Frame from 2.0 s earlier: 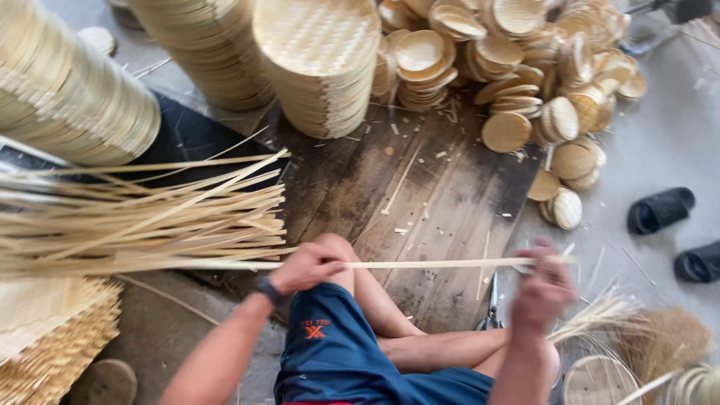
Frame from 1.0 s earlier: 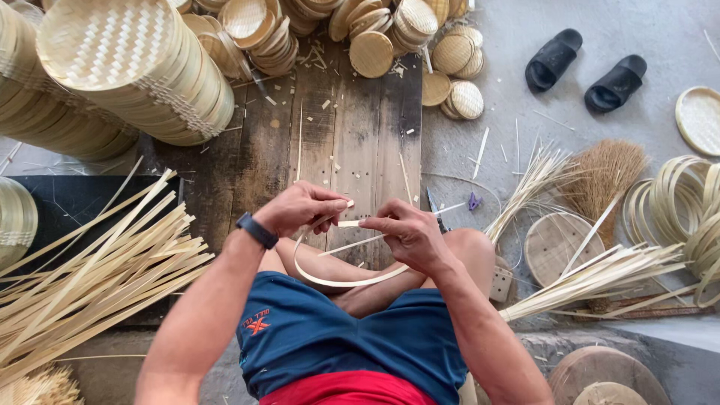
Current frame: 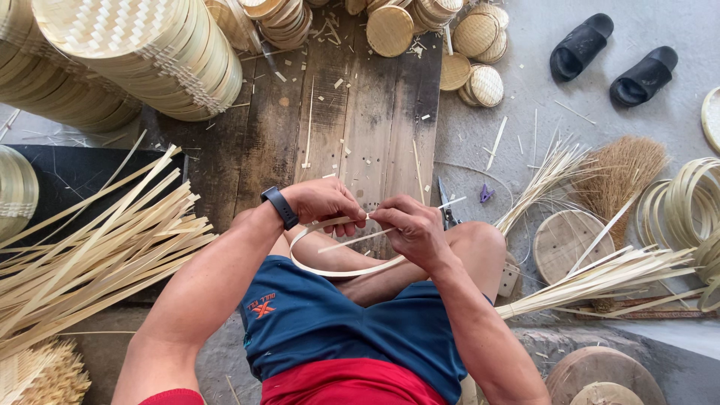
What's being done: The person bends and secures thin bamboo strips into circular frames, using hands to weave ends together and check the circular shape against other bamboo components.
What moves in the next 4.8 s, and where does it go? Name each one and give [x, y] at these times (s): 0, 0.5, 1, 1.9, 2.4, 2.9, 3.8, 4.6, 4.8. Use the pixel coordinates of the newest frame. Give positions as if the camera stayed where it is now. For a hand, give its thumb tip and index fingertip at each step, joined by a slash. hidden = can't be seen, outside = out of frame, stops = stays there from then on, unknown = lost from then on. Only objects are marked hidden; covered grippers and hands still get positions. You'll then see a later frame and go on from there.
flat bamboo hoop strip: [343, 273] [377, 177] [373, 179] [380, 194] [374, 216] [403, 215] [429, 230] [405, 187] [413, 194]
thin bamboo binding strip: [380, 233] [375, 209] [372, 214] [374, 236] hidden hidden [425, 212] [417, 201] [415, 198]
left hand: [363, 215]/[361, 224] [346, 200]/[358, 202] [342, 205]/[353, 208] [360, 220]/[366, 227] [360, 245]/[367, 242] [365, 239]/[372, 247] [383, 250]/[388, 258] [371, 220]/[371, 205] [375, 219]/[372, 203]
right hand: [380, 218]/[375, 209] [393, 219]/[386, 216] [389, 226]/[389, 226] [391, 243]/[387, 248] [358, 216]/[360, 225] [385, 225]/[376, 236] [391, 209]/[380, 221] [401, 217]/[387, 216] [384, 216]/[364, 205]

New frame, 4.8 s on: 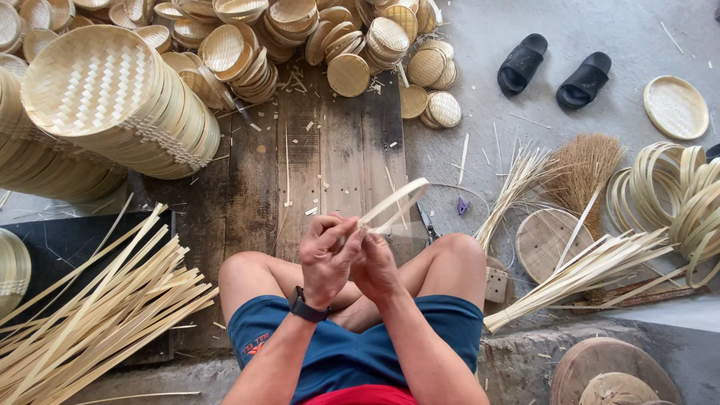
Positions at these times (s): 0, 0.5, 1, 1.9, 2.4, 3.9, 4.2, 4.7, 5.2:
flat bamboo hoop strip: [390, 205] [388, 217] [382, 314] [330, 284] [330, 278] [334, 199] [367, 273] [378, 302] [370, 269]
thin bamboo binding strip: [393, 209] [386, 202] hidden hidden [347, 261] hidden hidden [343, 248] hidden
left hand: [358, 233]/[354, 218] [342, 234]/[337, 220] [340, 246]/[343, 241] [354, 247]/[358, 245] [352, 234]/[358, 239] [327, 238]/[327, 228] [330, 220]/[339, 221] [337, 196]/[344, 242] [314, 209]/[325, 228]
right hand: [367, 230]/[347, 222] [348, 230]/[336, 229] [348, 233]/[349, 231] [360, 244]/[363, 243] [362, 247]/[363, 246] [433, 224]/[429, 237] [356, 228]/[361, 212] [341, 237]/[351, 234] [374, 205]/[390, 212]

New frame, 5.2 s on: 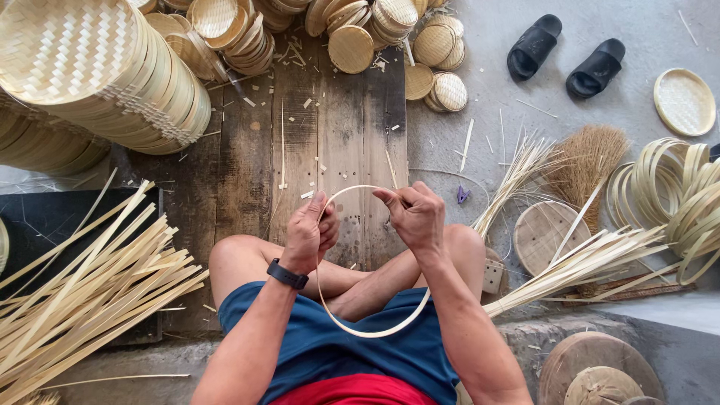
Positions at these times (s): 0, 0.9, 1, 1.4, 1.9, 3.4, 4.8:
flat bamboo hoop strip: [375, 262] [431, 142] [452, 151] stops
flat bamboo hoop strip: hidden hidden hidden [215, 267] [334, 260] [284, 286] [333, 267]
left hand: [317, 195]/[328, 216] [136, 266]/[126, 261] [143, 255]/[143, 254] [310, 237]/[306, 224] [134, 286]/[129, 280] [289, 232]/[290, 246] [292, 225]/[310, 232]
right hand: [380, 194]/[396, 202] [452, 188]/[459, 196] [429, 191]/[433, 192] [360, 200]/[357, 194] [509, 179]/[533, 165] [317, 247]/[287, 241] [376, 208]/[378, 228]

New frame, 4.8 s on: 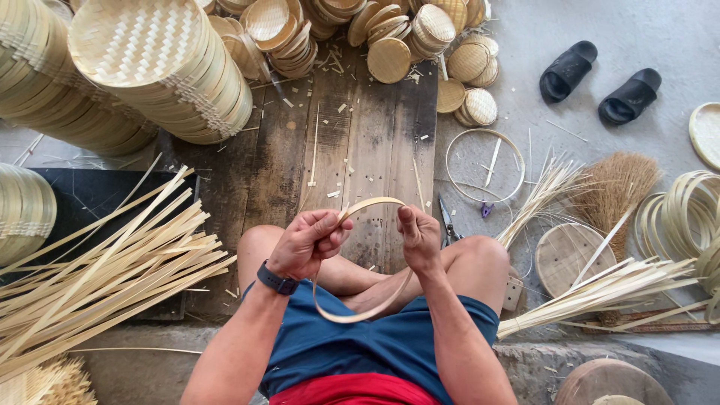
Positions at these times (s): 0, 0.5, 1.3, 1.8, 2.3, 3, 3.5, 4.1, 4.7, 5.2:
flat bamboo hoop strip: [362, 261] [364, 218] [372, 200] [380, 206] [384, 213] [394, 228] [361, 224] [411, 235] [377, 210] [382, 180]
thin bamboo binding strip: hidden hidden [371, 235] [377, 244] [378, 246] hidden hidden hidden hidden [486, 192]
left hand: [329, 216]/[345, 225] [323, 220]/[336, 225] [358, 238]/[368, 234] [364, 244]/[372, 241] [366, 245]/[375, 245] [370, 252]/[376, 249] [371, 249]/[372, 250] [380, 264]/[388, 262] [371, 242]/[372, 240] [373, 217]/[375, 213]
right hand: [407, 209]/[406, 229] [463, 199]/[439, 202] [382, 243]/[382, 245] [386, 251]/[388, 254] [387, 252]/[390, 256] [388, 240]/[395, 232] [385, 254]/[382, 256] [389, 222]/[379, 229] [390, 236]/[407, 222] [518, 214]/[524, 207]

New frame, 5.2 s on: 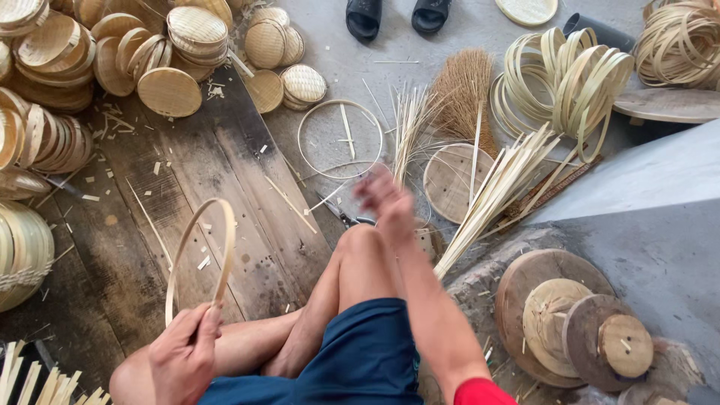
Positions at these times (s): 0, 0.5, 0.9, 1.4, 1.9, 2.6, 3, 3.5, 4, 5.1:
flat bamboo hoop strip: [200, 268] [248, 271] [243, 264] [203, 235] [211, 296] [196, 342] [275, 339] [186, 329] [275, 331] [179, 327]
long thin bamboo binding strip: hidden hidden [393, 124] [233, 263] [238, 329] [170, 336] [289, 315] [113, 387] hidden [135, 386]
left hand: [213, 313]/[214, 304] [249, 314]/[250, 311] [242, 310]/[244, 303] [202, 290]/[212, 278] [202, 351]/[215, 344] [214, 363]/[219, 361] [241, 384]/[253, 385] [215, 369]/[216, 355] [235, 386]/[244, 386] [211, 380]/[212, 357]
right hand: [366, 204]/[367, 194] [353, 157]/[351, 153] [365, 124]/[364, 126] [250, 267]/[252, 265] [252, 323]/[253, 317] [206, 366]/[209, 360] [206, 333]/[218, 345] [205, 393]/[198, 392] [195, 364]/[202, 375] [224, 373]/[217, 357]

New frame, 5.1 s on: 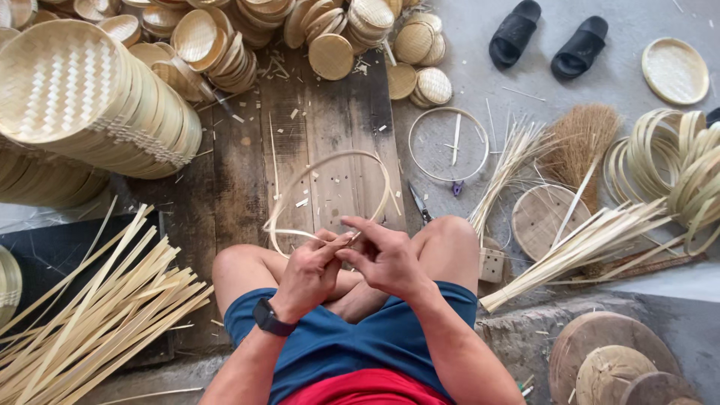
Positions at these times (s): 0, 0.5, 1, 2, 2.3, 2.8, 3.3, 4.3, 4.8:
flat bamboo hoop strip: [331, 202] [380, 224] [371, 313] [348, 232] [364, 199] [377, 233] [292, 145] [361, 282] [368, 319]
long thin bamboo binding strip: [287, 232] [412, 255] [373, 249] [200, 225] [370, 299] [363, 292] [397, 268] [322, 231] [329, 259]
left hand: [337, 254]/[346, 236] [341, 245]/[335, 230] [328, 252]/[331, 251] [288, 211]/[284, 210] [325, 210]/[322, 203] [344, 222]/[344, 215] [342, 238]/[346, 233] [319, 220]/[329, 223] [339, 201]/[354, 237]
right hand: [348, 254]/[348, 238] [340, 239]/[331, 234] [332, 261]/[328, 251] [408, 218]/[403, 211] [371, 230]/[360, 243] [359, 291]/[376, 305] [456, 251]/[443, 260] [338, 230]/[333, 210] [343, 239]/[338, 230]

